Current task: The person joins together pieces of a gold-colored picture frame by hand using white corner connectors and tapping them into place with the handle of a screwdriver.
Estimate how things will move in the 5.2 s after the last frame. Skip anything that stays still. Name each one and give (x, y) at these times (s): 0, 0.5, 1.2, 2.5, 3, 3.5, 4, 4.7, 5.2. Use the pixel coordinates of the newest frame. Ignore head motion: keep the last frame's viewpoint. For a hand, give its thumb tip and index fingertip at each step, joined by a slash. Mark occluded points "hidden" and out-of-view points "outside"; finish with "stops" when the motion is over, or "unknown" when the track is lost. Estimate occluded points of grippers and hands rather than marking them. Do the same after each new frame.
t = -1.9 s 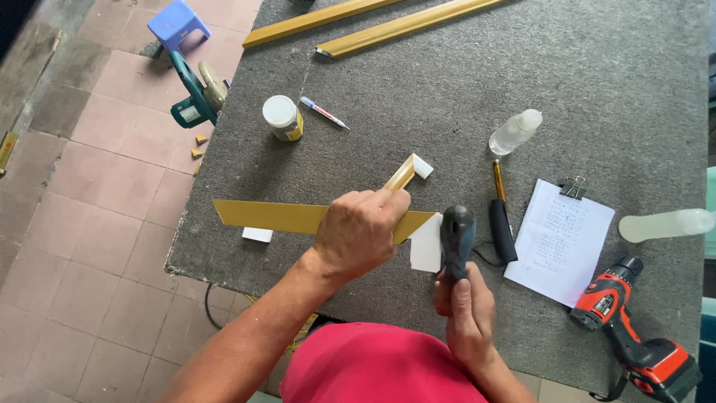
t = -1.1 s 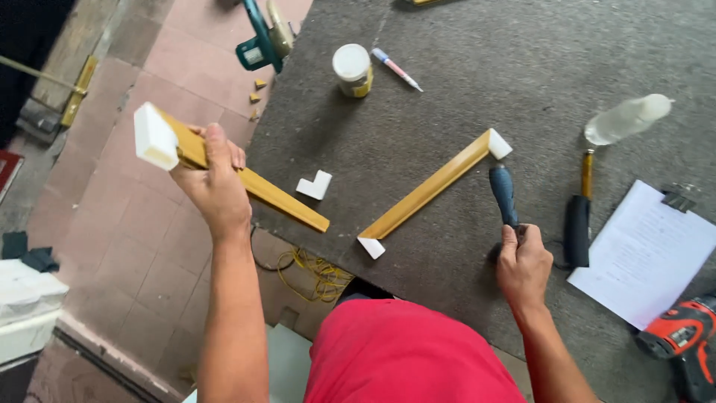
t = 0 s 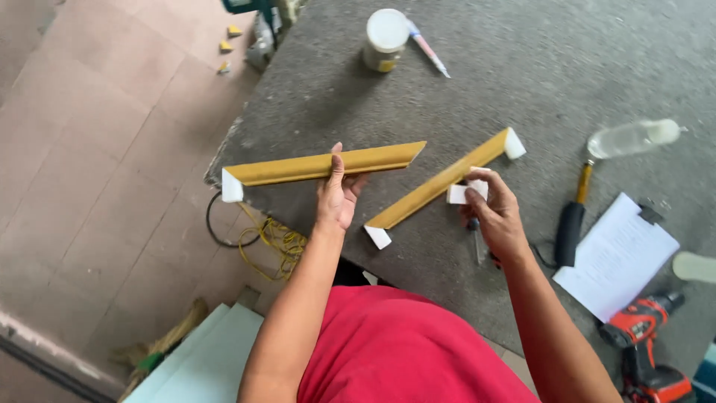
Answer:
short gold frame piece: (324, 165) (363, 178) (417, 226) (390, 253) (395, 244) (401, 238) (397, 230) (405, 233) (409, 226)
white corner connector: (469, 190) (544, 260) (619, 273) (622, 282) (640, 281) (640, 286) (608, 279) (610, 293) (615, 299)
blue-handled screwdriver: (475, 232) (475, 232) (475, 232) (472, 203) (605, 261) (645, 277) (639, 292) (532, 272) (521, 268)
left hand: (336, 155)/(338, 147) (403, 203)/(406, 172) (484, 259)/(472, 228) (497, 303)/(440, 245) (507, 288)/(450, 241) (510, 293)/(456, 244) (500, 288)/(455, 237) (506, 293)/(467, 240) (501, 296)/(466, 240)
right hand: (464, 191)/(468, 178) (491, 272)/(495, 243) (530, 248)/(525, 253) (467, 224)/(482, 221) (584, 289)/(557, 278) (593, 292)/(556, 287) (584, 302)/(558, 299) (541, 298)/(520, 304) (544, 298)/(517, 293)

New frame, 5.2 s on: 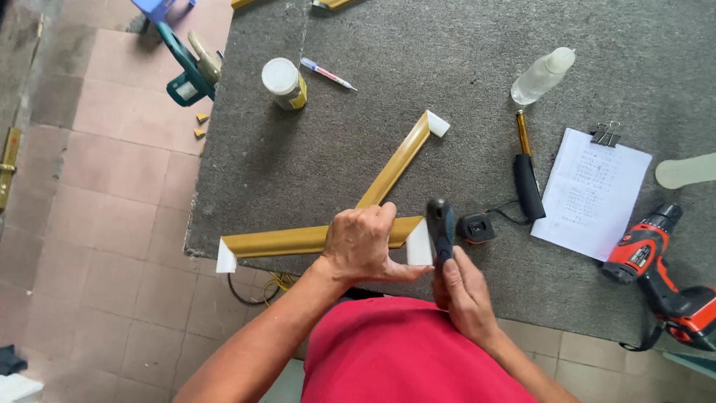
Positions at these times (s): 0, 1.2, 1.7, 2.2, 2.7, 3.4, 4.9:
short gold frame piece: (322, 238) (340, 207) (435, 173) (527, 140) (569, 209) (498, 226) (505, 193)
long gold frame piece: (333, 3) (333, 3) (333, 3) outside (436, 130) (351, 148) (351, 148)
white corner connector: (420, 243) (423, 218) (479, 137) (528, 66) (507, 107) (476, 171) (454, 129)
blue-handled screwdriver: (442, 237) hidden hidden hidden (416, 206) stops
small jar with white lid: (284, 84) (284, 84) (284, 84) (284, 84) (284, 84) (270, 119) (401, 14)
white marker pen with blue end: (328, 74) (328, 74) (328, 74) (328, 74) (328, 74) (328, 74) (389, 141)
left hand: (430, 271)/(381, 231) (390, 226)/(399, 197) outside (385, 9)/outside (387, 194)/(389, 166) (280, 136)/(257, 102) (392, 121)/(396, 129)
right hand: (472, 258)/(452, 262) (400, 214)/(400, 207) unknown

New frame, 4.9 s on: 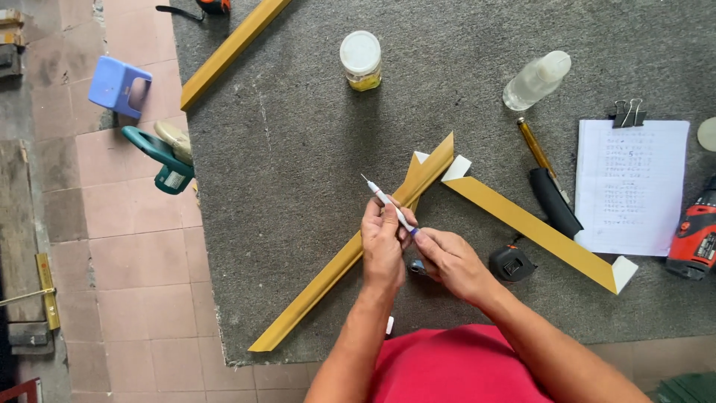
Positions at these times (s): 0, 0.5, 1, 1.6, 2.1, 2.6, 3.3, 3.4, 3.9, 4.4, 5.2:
short gold frame piece: (531, 229) (531, 229) (531, 229) (531, 229) (531, 229) (522, 226) (470, 271) (487, 253) (552, 280) (576, 329) (442, 264)
short gold frame piece: (407, 193) (407, 193) (407, 193) (407, 193) (407, 193) (407, 193) (269, 141) (275, 140) stops
long gold frame piece: (350, 253) (350, 253) (350, 253) (350, 253) (352, 256) (302, 227) (302, 227) (302, 227) (311, 240) (323, 302) (299, 268)
white corner connector: (456, 169) (456, 169) (456, 169) (456, 169) (456, 169) (456, 170) (397, 212) (427, 183) (477, 159) (478, 199) (381, 193)
white marker pen with blue end: (392, 207) (391, 214) (420, 232) (436, 251) (482, 166) (508, 117) stops
left hand: (389, 200)/(396, 205) (382, 228)/(385, 221) (413, 244)/(419, 240) (432, 260)/(433, 260) (384, 251)/(351, 216) (380, 240)/(352, 217) (271, 161)/(261, 138) (285, 156)/(268, 129) (390, 204)/(379, 178) (412, 259)/(412, 218) (334, 320)/(338, 259)
right hand: (416, 233)/(426, 265) (473, 238)/(460, 222) (476, 240)/(461, 237) (461, 258)/(444, 261) (512, 180)/(504, 176) (516, 237)/(522, 209) (463, 275)/(465, 261) (479, 258)/(487, 245) (525, 248)/(517, 238) (543, 302)/(535, 256) (425, 264)/(417, 226)

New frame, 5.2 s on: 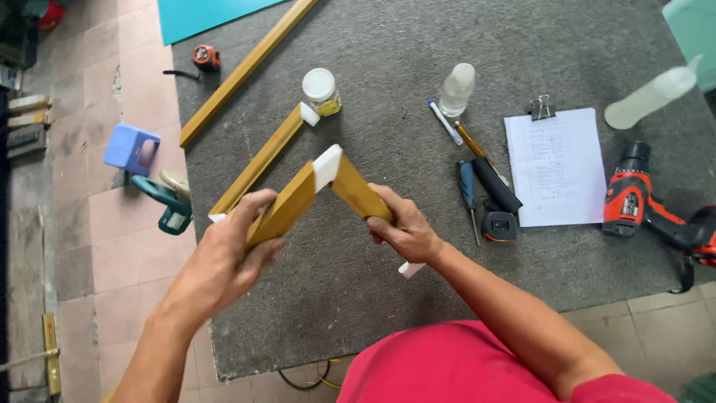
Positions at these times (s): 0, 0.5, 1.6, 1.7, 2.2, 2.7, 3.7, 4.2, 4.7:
short gold frame piece: (371, 207) (365, 171) (353, 188) (354, 185) (352, 182) (350, 187) (325, 206) stops
long gold frame piece: (263, 226) (281, 203) (266, 220) (266, 217) (269, 215) (173, 308) (149, 316) (150, 311) (144, 305)
white corner connector: (327, 167) (341, 146) (316, 158) (316, 156) (321, 152) (325, 152) (318, 152) hidden hidden
blue-handled screwdriver: (469, 196) (469, 196) (421, 197) (425, 172) (451, 118) (370, 167) (417, 126) (360, 178) (353, 166)
left hand: (284, 249)/(283, 198) (297, 216)/(276, 201) (279, 233)/(265, 220) (279, 230)/(266, 218) (288, 224)/(264, 212) (281, 224)/(265, 209) (278, 215)/(263, 200) (287, 209)/(271, 194) (275, 219)/(258, 191)
right hand: (368, 220)/(358, 190) (359, 191)/(350, 163) (432, 220)/(430, 209) (442, 175)/(429, 176) (463, 132)/(446, 143) (390, 183)/(372, 191) (433, 143)/(411, 157) (379, 193)/(365, 215) (380, 190)/(372, 203)

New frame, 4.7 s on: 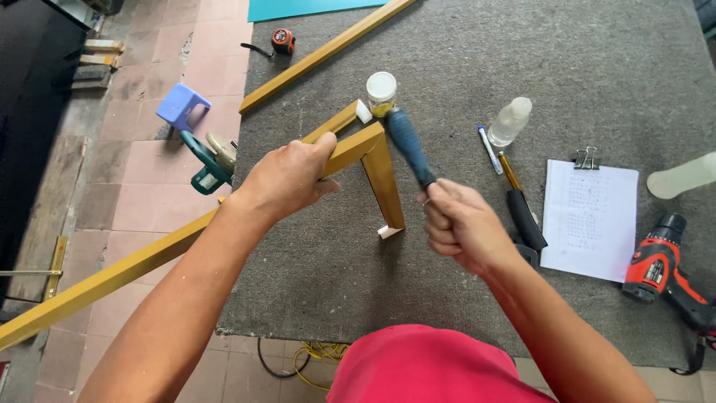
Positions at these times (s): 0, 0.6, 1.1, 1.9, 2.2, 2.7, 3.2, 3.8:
short gold frame piece: (384, 185) (391, 182) (385, 186) (394, 175) (385, 176) (374, 172) (391, 218) (487, 194)
long gold frame piece: (198, 229) (213, 210) (199, 231) (229, 190) (214, 199) (195, 199) (192, 232) (349, 107)
blue-handled screwdriver: (414, 159) (495, 179) (495, 151) (515, 76) (601, 80) (408, 173) (476, 219) (458, 215)
left hand: (330, 188)/(324, 158) (337, 175)/(336, 149) (327, 186)/(328, 159) (333, 148)/(345, 150) (330, 160)/(335, 153) (314, 171)/(314, 146) (332, 150)/(311, 173) (258, 85)/(258, 86)
right hand: (431, 187)/(420, 197) (506, 202)/(493, 218) (469, 173)/(465, 187) (524, 122)/(514, 132) (598, 116)/(573, 133) (426, 199)/(419, 212) (485, 235)/(493, 247) (472, 203)/(472, 213)

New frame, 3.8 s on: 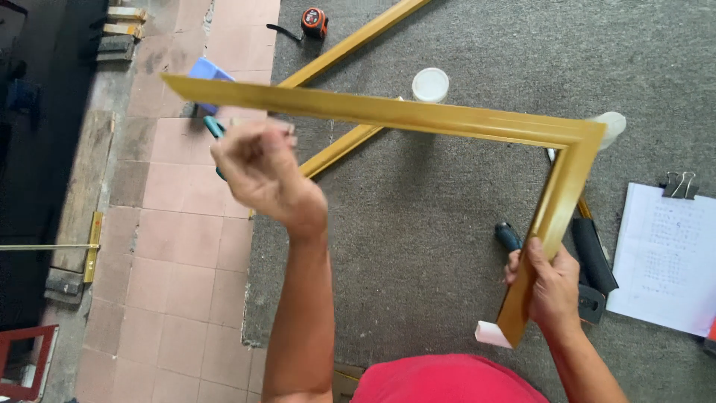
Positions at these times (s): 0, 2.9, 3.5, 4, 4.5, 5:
short gold frame piece: (552, 229) hidden (606, 276) (623, 346) (620, 352) (613, 378)
long gold frame piece: (386, 112) hidden hidden hidden (706, 261) hidden
long gold frame piece: (352, 41) (306, 57) (278, 245) (326, 239) (332, 241) (315, 244)
left hand: (284, 127)/(284, 126) (277, 35)/(267, 53) (272, 232)/(278, 230) (339, 270)/(338, 267) (346, 277)/(340, 269) (324, 285)/(329, 280)

